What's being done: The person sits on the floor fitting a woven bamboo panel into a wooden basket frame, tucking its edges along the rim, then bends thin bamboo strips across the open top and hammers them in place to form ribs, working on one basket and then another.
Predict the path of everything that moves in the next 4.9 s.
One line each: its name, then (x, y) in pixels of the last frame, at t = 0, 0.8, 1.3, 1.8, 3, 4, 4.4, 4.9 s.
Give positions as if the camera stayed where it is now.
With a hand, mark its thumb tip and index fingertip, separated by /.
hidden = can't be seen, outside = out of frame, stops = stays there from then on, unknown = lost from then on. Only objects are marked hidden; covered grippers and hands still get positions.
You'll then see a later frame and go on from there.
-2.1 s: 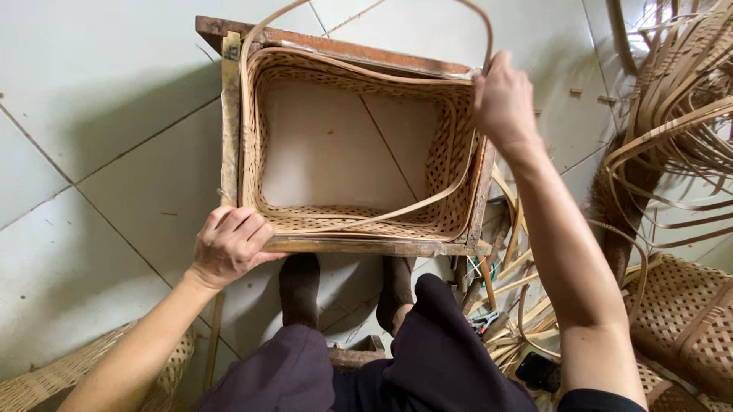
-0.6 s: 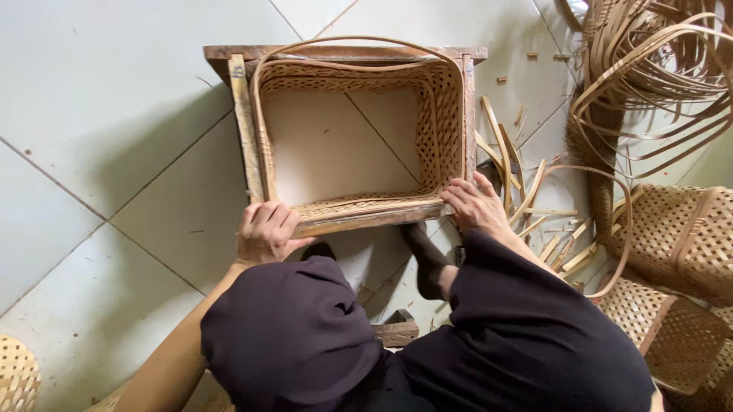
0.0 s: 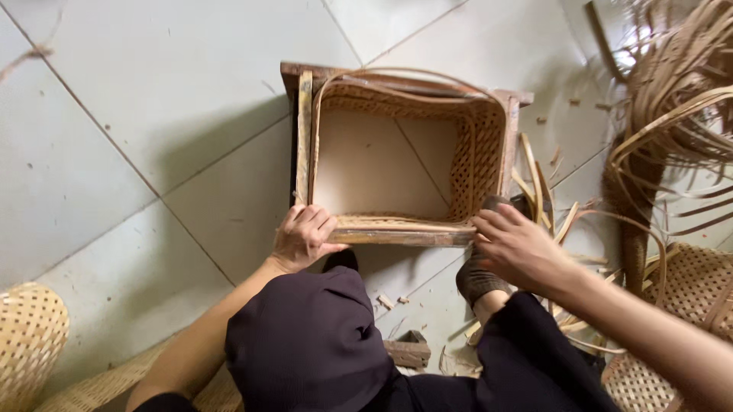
wooden frame with woven bamboo basket: (403, 158) (404, 152) (405, 153) (405, 152) (405, 152) (405, 152) (399, 167) (395, 171)
thin bamboo rim hoop: (407, 147) (411, 145) (410, 148) (410, 156) (409, 166) (402, 171) (397, 178) (389, 182)
left hand: (343, 249)/(332, 222) (346, 241)/(332, 226) (343, 249)/(332, 226) (320, 154)/(305, 152) (320, 152)/(294, 138) (405, 135)/(410, 134) (413, 141)/(411, 141) (408, 131)/(406, 138)
right hand: (483, 265)/(476, 232) (320, 153)/(327, 149) (403, 86)/(397, 79) (415, 97)/(411, 96) (407, 131)/(406, 127) (486, 150)/(505, 137) (495, 178)/(505, 163) (498, 167)/(500, 168)

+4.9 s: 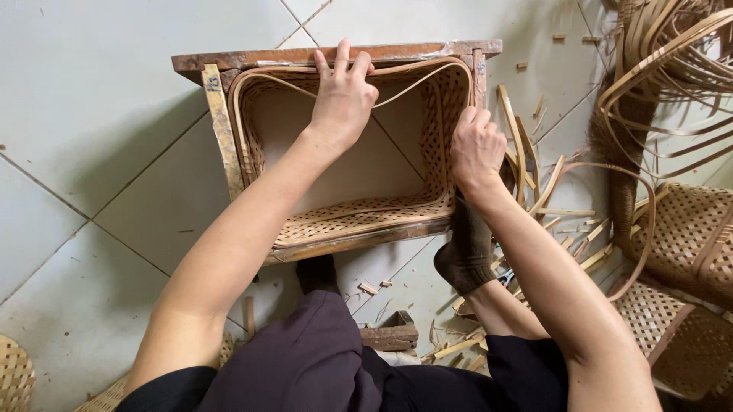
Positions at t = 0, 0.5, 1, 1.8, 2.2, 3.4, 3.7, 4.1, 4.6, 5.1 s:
wooden frame with woven bamboo basket: (349, 151) (352, 151) (353, 147) (358, 130) (360, 129) (358, 131) (355, 140) (355, 143) (353, 146) (359, 132)
thin bamboo rim hoop: (352, 157) (357, 149) (356, 150) (361, 139) (366, 139) (360, 143) (355, 148) (354, 151) (347, 152) (361, 139)
left hand: (363, 95)/(362, 105) (369, 87)/(366, 99) (367, 104)/(366, 101) (398, 100)/(365, 25) (396, 97)/(362, 37) (393, 90)/(360, 53) (395, 86)/(357, 53) (396, 86)/(361, 52) (390, 215)/(387, 206) (385, 231)/(380, 186)
right hand: (472, 124)/(474, 124) (502, 198)/(500, 183) (458, 148)/(455, 115) (368, 204)/(368, 197) (343, 227)/(351, 215) (335, 216)/(344, 207) (341, 221)/(341, 212) (344, 221)/(344, 210) (449, 213)/(457, 205) (268, 150)/(273, 150)

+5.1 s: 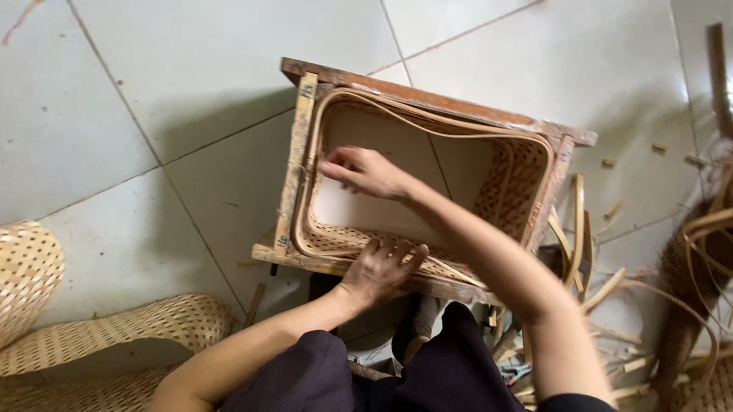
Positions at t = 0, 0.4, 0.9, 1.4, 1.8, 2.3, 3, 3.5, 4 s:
wooden frame with woven bamboo basket: (419, 185) (422, 188) (426, 187) (426, 185) (424, 187) (424, 187) (390, 164) (355, 141) (364, 163)
thin bamboo rim hoop: (419, 189) (421, 190) (423, 188) (423, 186) (422, 189) (423, 188) (392, 169) (365, 148) (368, 171)
left hand: (410, 285)/(421, 242) (404, 269)/(422, 247) (407, 270)/(418, 256) (409, 268)/(414, 260) (407, 265)/(422, 250) (402, 268)/(410, 257) (372, 263)/(390, 239) (372, 309)/(411, 264) (402, 301)/(405, 291)
right hand: (328, 172)/(333, 172) (307, 162)/(327, 167) (309, 161)/(327, 166) (306, 161)/(325, 166) (304, 158)/(315, 160) (309, 166)/(326, 168) (511, 219)/(502, 213) (547, 303)/(558, 302) (605, 311)/(612, 300)

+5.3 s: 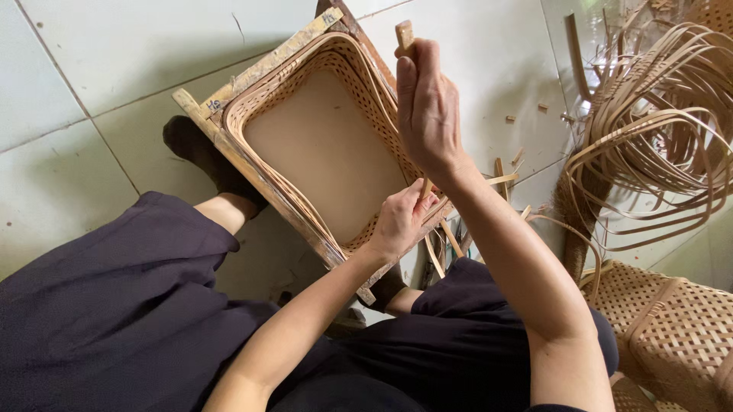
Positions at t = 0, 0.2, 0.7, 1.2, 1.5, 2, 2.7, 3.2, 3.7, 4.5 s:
wooden frame with woven bamboo basket: (326, 147) (328, 143) (329, 150) (329, 150) (329, 150) (311, 157) (313, 154) (333, 154) stops
wide bamboo rib strip: (417, 114) (414, 112) (389, 106) (358, 119) (374, 124) (380, 76) stops
narrow bamboo rib strip: (451, 238) (451, 238) (451, 238) (451, 238) (451, 238) (451, 238) (455, 238) (529, 95) (371, 128) (353, 140)
left hand: (432, 194)/(434, 182) (430, 194)/(433, 186) (419, 181)/(418, 174) (402, 170)/(399, 171) (408, 161)/(397, 159) (377, 260)/(376, 244) (363, 258)/(361, 244) (438, 244)/(434, 195) (390, 212)/(390, 208) (395, 213)/(394, 207)
right hand: (407, 60)/(408, 62) (403, 56)/(405, 59) (368, 68)/(369, 51) (335, 88)/(330, 77) (361, 105)/(359, 70) (491, 220)/(492, 215) (442, 238)/(440, 219) (488, 114)/(496, 74) (346, 65)/(348, 71) (318, 89)/(334, 88)

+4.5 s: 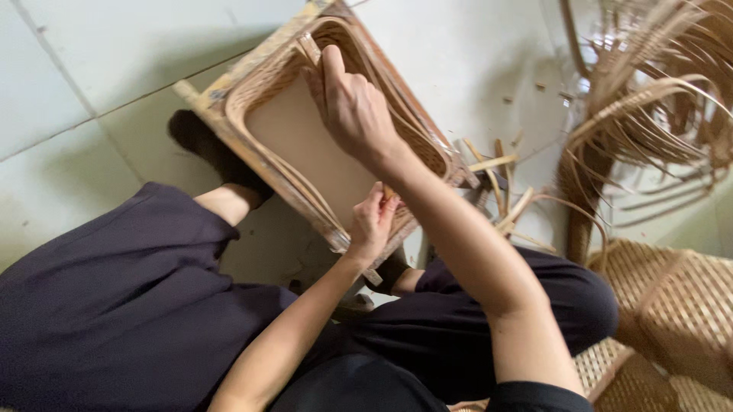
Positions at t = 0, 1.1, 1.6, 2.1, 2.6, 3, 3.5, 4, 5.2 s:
wooden frame with woven bamboo basket: (332, 137) (332, 137) (342, 133) (350, 77) (337, 84) (332, 115) (342, 103) (343, 99) (351, 99)
thin bamboo rim hoop: (332, 137) (332, 137) (344, 131) (349, 77) (333, 86) (328, 117) (340, 105) (342, 102) (352, 101)
narrow bamboo rib strip: (349, 118) (338, 120) (345, 80) stops
hammer with wooden handle: (484, 213) (484, 213) (484, 213) (484, 213) (484, 213) (470, 223) (493, 226) (465, 208) (304, 51)
left hand: (395, 194)/(394, 188) (384, 160)/(384, 166) (348, 85)/(343, 72) (274, 100)/(272, 60) (313, 186)/(327, 148) (341, 213)/(350, 175) (348, 209)/(348, 173) (349, 209)/(349, 171) (360, 200)/(359, 168)
right hand: (314, 73)/(330, 72) (306, 98)/(299, 73) (347, 255)/(347, 222) (396, 193)/(391, 165) (489, 184)/(493, 176) (468, 206)/(487, 201) (485, 207)/(487, 211) (452, 210)/(459, 200) (297, 59)/(297, 47)

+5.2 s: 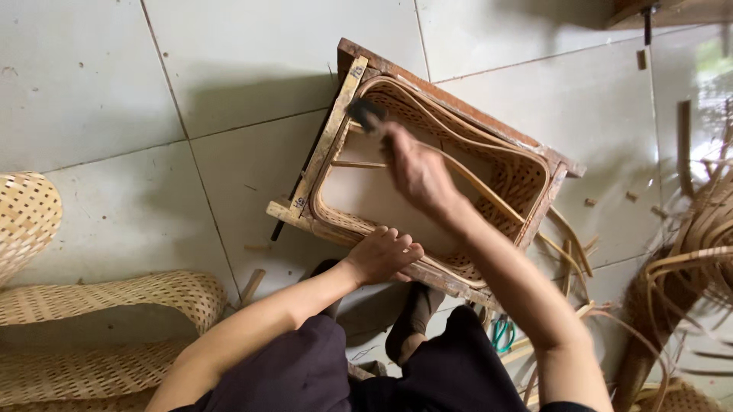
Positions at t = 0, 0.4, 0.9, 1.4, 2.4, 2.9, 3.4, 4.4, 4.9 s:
wooden frame with woven bamboo basket: (426, 181) (427, 182) (430, 177) (401, 189) (413, 188) (415, 185) (423, 184) (414, 186) (413, 187)
thin bamboo rim hoop: (426, 181) (427, 182) (430, 177) (401, 189) (413, 188) (415, 185) (423, 184) (414, 186) (413, 187)
short bamboo rib strip: (573, 268) (573, 268) (573, 268) (573, 268) (635, 251) (498, 231) (482, 237) stops
hammer with wooden handle: (395, 149) (368, 186) (365, 230) (560, 316) (557, 296) stops
left hand: (407, 279)/(416, 250) (409, 279)/(413, 254) (409, 280)/(413, 243) (390, 297)/(409, 264) (403, 294)/(412, 266) (411, 294)/(409, 266) (453, 248)/(450, 218) (475, 151)/(470, 142) (460, 163)/(467, 153)
right hand: (385, 145)/(388, 132) (362, 193)/(361, 176) (369, 233)/(362, 209) (553, 301)/(569, 303) (639, 214)/(634, 206) (534, 173)/(519, 174) (507, 166)/(500, 169) (488, 178)/(491, 177) (508, 178)/(508, 173)

